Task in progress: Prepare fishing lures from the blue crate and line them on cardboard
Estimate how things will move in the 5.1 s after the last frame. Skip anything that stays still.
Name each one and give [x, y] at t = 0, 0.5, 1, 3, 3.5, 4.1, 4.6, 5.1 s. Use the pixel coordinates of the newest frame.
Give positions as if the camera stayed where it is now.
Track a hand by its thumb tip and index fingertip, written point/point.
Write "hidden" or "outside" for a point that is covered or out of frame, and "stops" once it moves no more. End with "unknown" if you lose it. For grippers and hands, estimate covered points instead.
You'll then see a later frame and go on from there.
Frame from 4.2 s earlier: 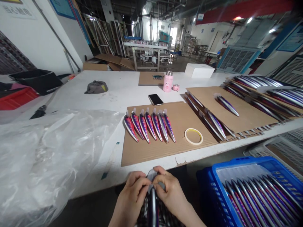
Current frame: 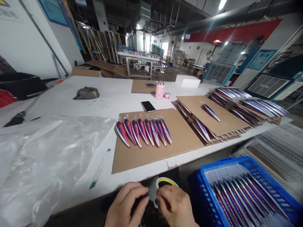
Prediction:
purple and silver fishing lure: [211, 112] [211, 112] [211, 112] [204, 114] [184, 142] [139, 207] [141, 205] [141, 204]
roll of masking tape: [167, 187] [166, 188] [164, 172] [186, 141] stops
left hand: [145, 196]/[148, 192] [151, 193]/[153, 201] [156, 180]/[154, 188] unknown
right hand: [164, 194]/[157, 199] [165, 194]/[159, 200] [164, 178]/[160, 183] [207, 118]/[206, 117] unknown

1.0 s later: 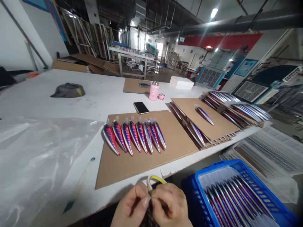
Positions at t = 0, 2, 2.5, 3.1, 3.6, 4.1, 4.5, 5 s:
purple and silver fishing lure: [205, 115] [199, 119] [180, 150] outside outside stops
roll of masking tape: [158, 185] [181, 146] stops
right hand: [158, 195]/[154, 202] [202, 122]/[201, 121] unknown

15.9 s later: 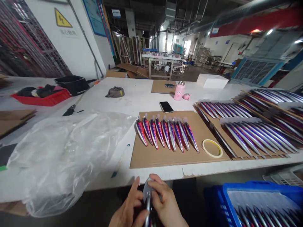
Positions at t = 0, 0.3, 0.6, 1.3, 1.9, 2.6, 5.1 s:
left hand: [143, 206]/[137, 181] [140, 195]/[155, 178] [142, 192]/[147, 174] [141, 196]/[147, 190] [141, 193]/[144, 198] [143, 193]/[147, 198] unknown
right hand: [155, 195]/[146, 185] [154, 197]/[142, 187] [153, 193]/[145, 197] [154, 192]/[147, 197] [153, 192]/[147, 198] [155, 194]/[147, 183] [214, 158]/[209, 159]

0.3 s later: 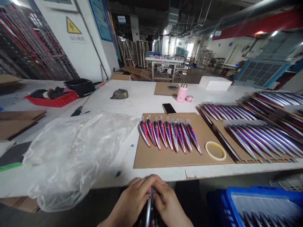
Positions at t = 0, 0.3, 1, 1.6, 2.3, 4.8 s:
left hand: [143, 194]/[158, 178] [145, 191]/[150, 174] [144, 196]/[150, 190] [144, 192]/[147, 197] [147, 193]/[150, 197] unknown
right hand: [157, 197]/[145, 186] [156, 193]/[148, 196] [157, 192]/[150, 196] [156, 192]/[150, 197] [158, 194]/[150, 183] [217, 159]/[212, 161]

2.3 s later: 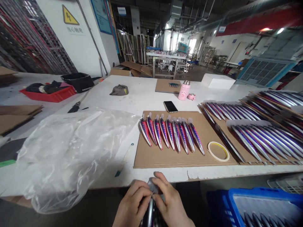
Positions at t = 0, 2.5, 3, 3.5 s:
roll of masking tape: [218, 151] [222, 154] [186, 199] [196, 199]
right hand: [159, 196]/[151, 184] [221, 161]/[215, 162] unknown

